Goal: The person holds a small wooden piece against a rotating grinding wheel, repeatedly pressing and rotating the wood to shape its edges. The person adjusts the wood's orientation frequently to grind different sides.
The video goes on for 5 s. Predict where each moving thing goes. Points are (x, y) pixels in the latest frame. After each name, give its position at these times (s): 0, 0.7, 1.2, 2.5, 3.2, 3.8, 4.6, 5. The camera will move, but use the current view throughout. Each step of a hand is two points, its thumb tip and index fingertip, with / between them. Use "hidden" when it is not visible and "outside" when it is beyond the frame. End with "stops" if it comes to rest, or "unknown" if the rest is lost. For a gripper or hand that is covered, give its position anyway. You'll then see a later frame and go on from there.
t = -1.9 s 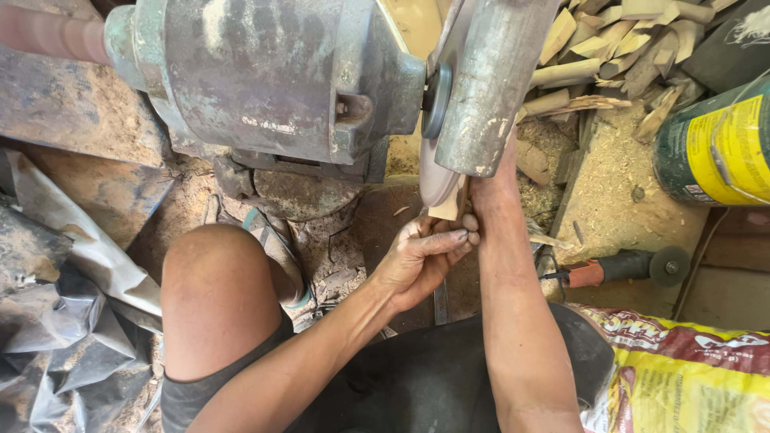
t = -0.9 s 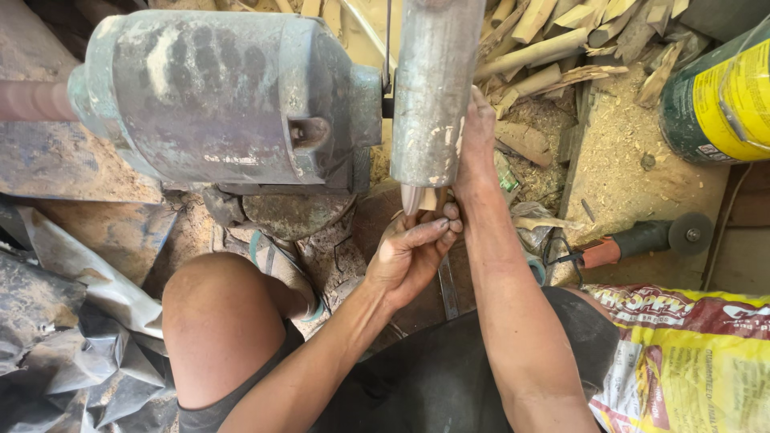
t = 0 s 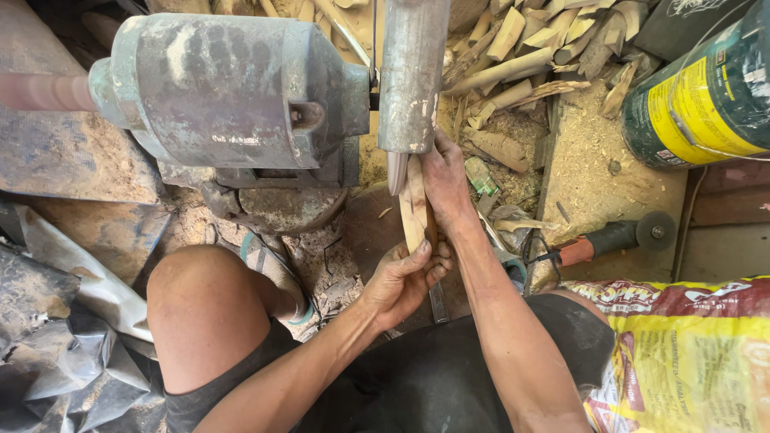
curved pale wooden piece: (413, 198) (455, 229) (435, 225) (418, 249) (437, 220) (441, 213) (434, 202) (421, 198)
left hand: (423, 244)/(440, 242) (449, 291)/(431, 263) (404, 259)/(380, 216) (416, 260)/(414, 232) (418, 267)/(431, 232) (414, 248)/(437, 226) (409, 231)/(415, 222) (396, 223)/(396, 204)
right hand: (417, 132)/(403, 133) (501, 170)/(448, 184) (492, 179)/(467, 179) (436, 231)/(433, 203) (460, 195)/(460, 180) (480, 181)/(469, 167) (456, 180)/(455, 161) (446, 180)/(456, 136)

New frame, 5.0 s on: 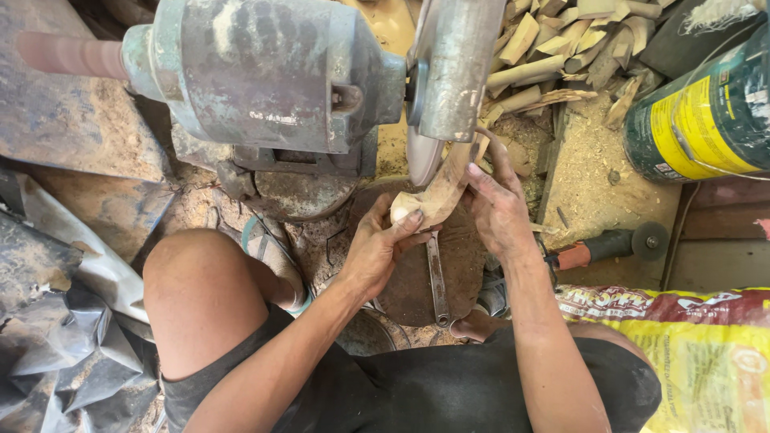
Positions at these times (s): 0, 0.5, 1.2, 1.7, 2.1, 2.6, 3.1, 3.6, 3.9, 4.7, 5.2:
curved pale wooden piece: (443, 189) (436, 194) (434, 197) (432, 199) (430, 201) (433, 199) (434, 197) (433, 196) (430, 198) (426, 203) (427, 204)
left hand: (418, 211)/(414, 193) (411, 199)/(419, 191) (408, 195)/(419, 190) (406, 200)/(415, 194) (402, 206)/(414, 201) (400, 213)/(411, 204) (402, 192)/(419, 192) (403, 189)/(419, 189) (401, 190)/(419, 189) (396, 201)/(416, 201) (392, 207)/(413, 204)
right hand: (472, 171)/(480, 130) (461, 164)/(484, 120) (455, 161)/(478, 112) (453, 163)/(471, 121) (450, 174)/(471, 127) (452, 179)/(475, 136) (465, 158)/(476, 120) (465, 151)/(470, 119) (460, 153)/(470, 117) (449, 173)/(464, 128) (445, 180)/(459, 136)

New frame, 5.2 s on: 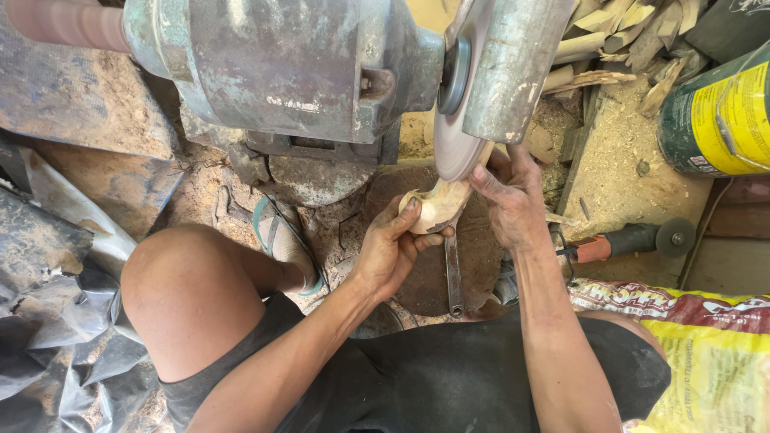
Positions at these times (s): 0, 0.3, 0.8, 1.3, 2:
left hand: (411, 197)/(432, 195) (409, 203)/(430, 199) (403, 215)/(426, 213) (422, 207)/(418, 187) (423, 184)/(439, 180)
right hand: (472, 173)/(487, 122) (469, 180)/(486, 125) (461, 190)/(478, 136) (492, 184)/(508, 136) (482, 165)/(491, 120)

